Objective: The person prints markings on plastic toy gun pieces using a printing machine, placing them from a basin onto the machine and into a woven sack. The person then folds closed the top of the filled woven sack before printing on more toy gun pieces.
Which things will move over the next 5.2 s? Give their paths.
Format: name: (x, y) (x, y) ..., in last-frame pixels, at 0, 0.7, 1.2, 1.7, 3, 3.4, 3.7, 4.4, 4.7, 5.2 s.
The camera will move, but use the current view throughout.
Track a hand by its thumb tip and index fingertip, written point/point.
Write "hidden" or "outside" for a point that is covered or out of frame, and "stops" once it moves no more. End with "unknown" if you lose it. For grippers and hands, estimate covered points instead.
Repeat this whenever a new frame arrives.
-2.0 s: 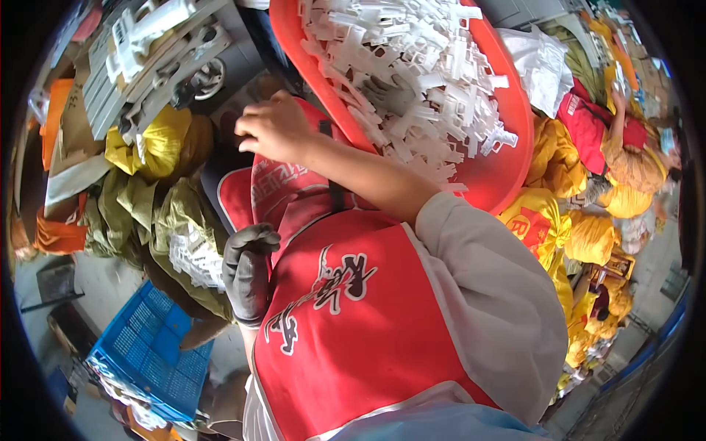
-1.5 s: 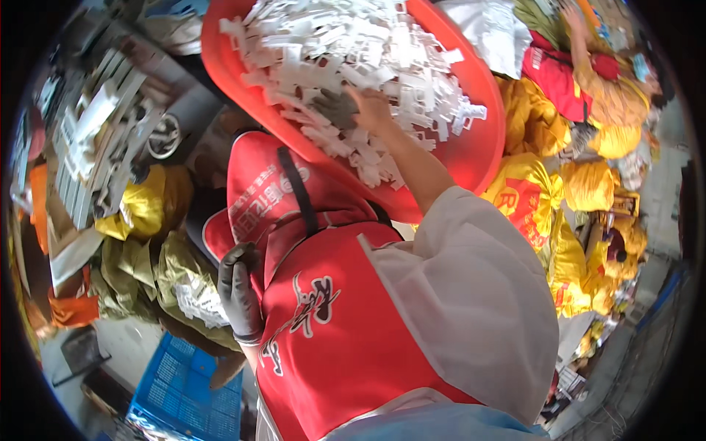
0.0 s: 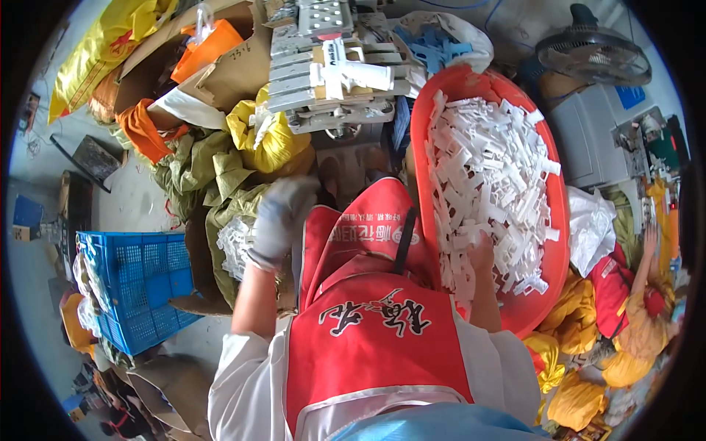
white plastic toy gun piece: (347, 73) (350, 65) (245, 158) (232, 222) hidden hidden hidden hidden hidden hidden
white plastic toy gun piece: (472, 226) (432, 232) (429, 95) (346, 68) stops
white plastic toy gun piece: hidden hidden hidden hidden (468, 201) hidden hidden hidden hidden (489, 212)
olive green woven sack: (237, 243) (237, 243) (237, 243) (237, 243) (237, 243) (253, 251) (256, 250) (227, 265) (236, 256) (236, 256)
left hand: (314, 197)/(315, 184) (319, 80)/(320, 63) (234, 186)/(228, 175) (229, 245)/(225, 239) (262, 263)/(262, 259) (233, 274)/(232, 275) (230, 280)/(223, 284) (194, 320)/(193, 317) (199, 311)/(193, 311) (246, 160)/(247, 149)
right hand: (472, 244)/(484, 228) (437, 257)/(443, 236) (446, 138)/(451, 109) (382, 86)/(362, 61) (468, 213)/(465, 211) (474, 229)/(480, 222) (477, 238)/(483, 237) (476, 242)/(482, 244) (469, 244)/(480, 241) (487, 231)/(485, 227)

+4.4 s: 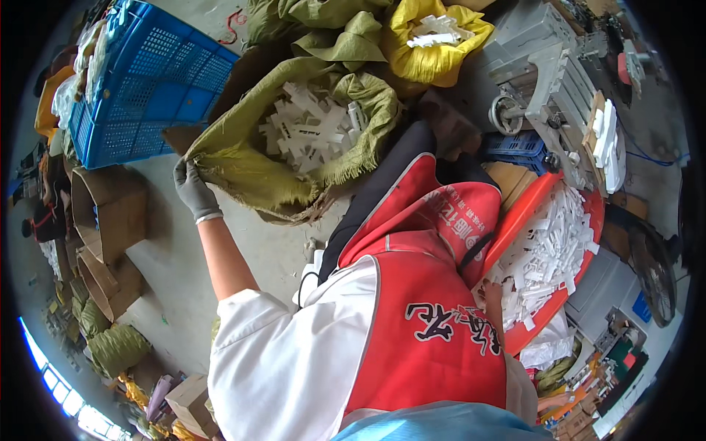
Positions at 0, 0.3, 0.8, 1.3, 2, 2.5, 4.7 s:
white plastic toy gun piece: hidden hidden (506, 264) (516, 257) (528, 244) (537, 232) (549, 76)
olive green woven sack: (300, 138) (322, 131) stops
left hand: (190, 163)/(190, 158) (202, 154)/(194, 150) (472, 81)/(482, 72) (466, 154)/(472, 144) (476, 202)/(481, 193) (580, 118)/(593, 104) (375, 147)/(377, 138)
right hand: (484, 278)/(485, 283) (478, 274)/(484, 278) (500, 280)/(499, 275) (515, 276)/(512, 267) (528, 268)/(521, 256) (539, 264)/(544, 249) (483, 266)/(499, 267)

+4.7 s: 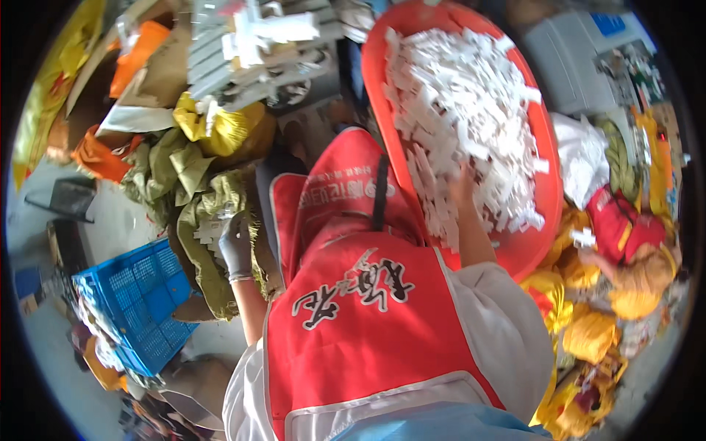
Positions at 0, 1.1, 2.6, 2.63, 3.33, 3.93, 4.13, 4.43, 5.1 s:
white plastic toy gun piece: (263, 32) (286, 27) hidden hidden hidden hidden hidden hidden hidden
white plastic toy gun piece: hidden (456, 96) (266, 32) (266, 32) (266, 32) (271, 32) (268, 26) (193, 84) (198, 206)
white plastic toy gun piece: hidden hidden hidden hidden (453, 147) (442, 119) (438, 91) (298, 14) (264, 31)
left hand: (242, 221)/(239, 214) (237, 55)/(234, 34) (235, 227)/(233, 219) (236, 227)/(233, 219) (234, 180)/(232, 170) (234, 56)/(232, 36) (233, 53)/(233, 34) (187, 123)/(178, 113) (198, 233)/(192, 227)
right hand: (447, 174)/(459, 159) (461, 123)/(457, 106) (414, 101)/(417, 85) (415, 103)/(417, 89) (447, 181)/(452, 162) (456, 138)/(449, 127) (446, 114)/(442, 97) (343, 32)/(330, 3) (401, 76)/(398, 59)

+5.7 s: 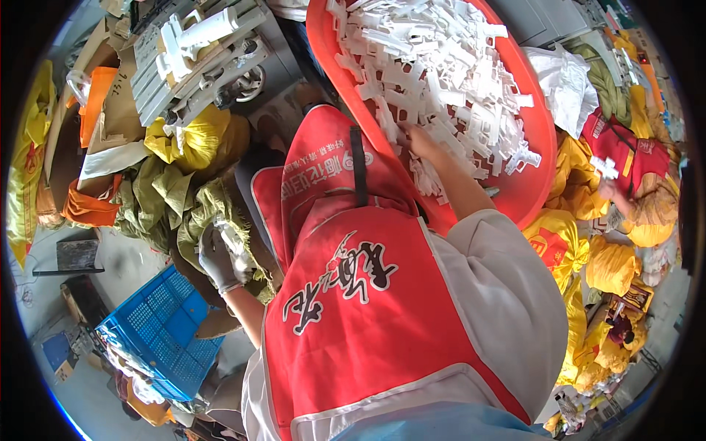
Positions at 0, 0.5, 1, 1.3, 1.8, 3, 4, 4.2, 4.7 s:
white plastic toy gun piece: (190, 39) (190, 39) (190, 39) (194, 44) (152, 70) hidden hidden hidden hidden
white plastic toy gun piece: (388, 123) (408, 102) (381, 86) (379, 86) (299, 0) (190, 42) stops
white plastic toy gun piece: hidden hidden hidden hidden hidden (396, 137) (385, 72) (383, 76) (384, 78)
left hand: (214, 232)/(210, 226) (199, 216)/(195, 208) (150, 123)/(142, 111) (171, 83)/(156, 67) (151, 110)/(136, 104) (207, 238)/(204, 232) (153, 143)/(146, 132) (151, 122)/(143, 111) (178, 75)/(161, 57)
right hand: (397, 140)/(396, 122) (415, 113)/(410, 112) (401, 104)/(386, 93) (400, 106)/(387, 95) (335, 30)/(326, 6) (400, 154)/(401, 136) (404, 90)/(390, 79) (400, 96)/(389, 82) (401, 102)/(391, 86)

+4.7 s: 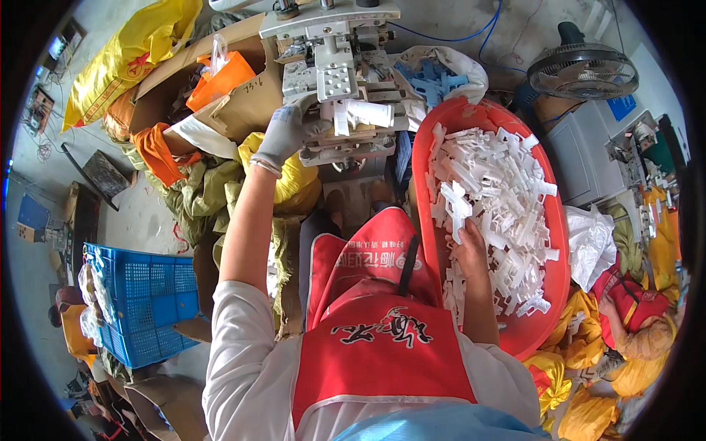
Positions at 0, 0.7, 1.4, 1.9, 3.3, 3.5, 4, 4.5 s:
white plastic toy gun piece: (355, 114) (255, 168) hidden hidden hidden hidden hidden hidden
white plastic toy gun piece: (457, 207) (357, 101) (352, 110) (352, 110) (352, 110) (355, 112) (279, 130) (240, 230)
white plastic toy gun piece: hidden hidden hidden hidden (468, 246) (477, 213) (383, 107) (352, 107)
left hand: (325, 124)/(318, 99) (243, 196)/(233, 186) (228, 267)/(223, 262) (268, 254)/(265, 246) (289, 153)/(286, 139) (319, 125)/(316, 107) (263, 155)/(257, 145) (236, 252)/(233, 249)
right hand: (461, 230)/(458, 215) (385, 120)/(374, 97) (470, 225)/(473, 223) (440, 224)/(444, 215) (480, 254)/(475, 241) (487, 232)/(489, 215) (406, 127)/(403, 106) (376, 117)/(367, 100)

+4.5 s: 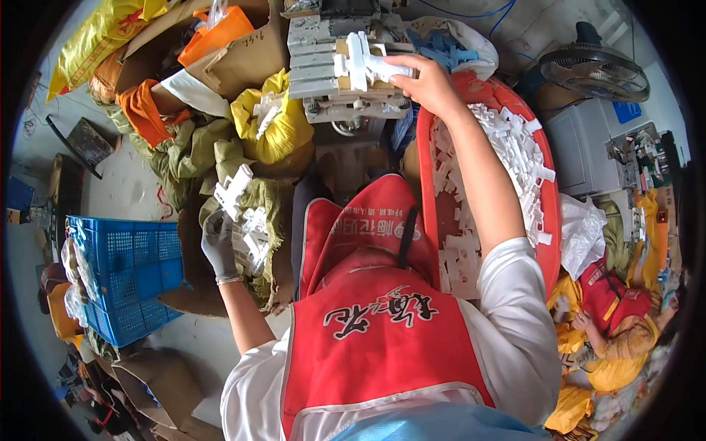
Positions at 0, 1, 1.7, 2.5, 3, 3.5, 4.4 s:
white plastic toy gun piece: (367, 64) (367, 64) (367, 64) (367, 64) (368, 56) (249, 117) hidden
white plastic toy gun piece: hidden hidden hidden (456, 191) (475, 146) (367, 62) (308, 46)
left hand: (226, 215)/(222, 212) (258, 198)/(256, 192) (249, 220)/(248, 216) (279, 127)/(280, 116) (336, 70)/(333, 55) (232, 149)/(228, 140) (217, 216)/(215, 213)
right hand: (391, 78)/(383, 60) (456, 250)/(466, 243) (447, 214)/(443, 197) (456, 204)/(464, 190) (477, 166)/(483, 151) (383, 79)/(373, 49) (467, 268)/(468, 266)

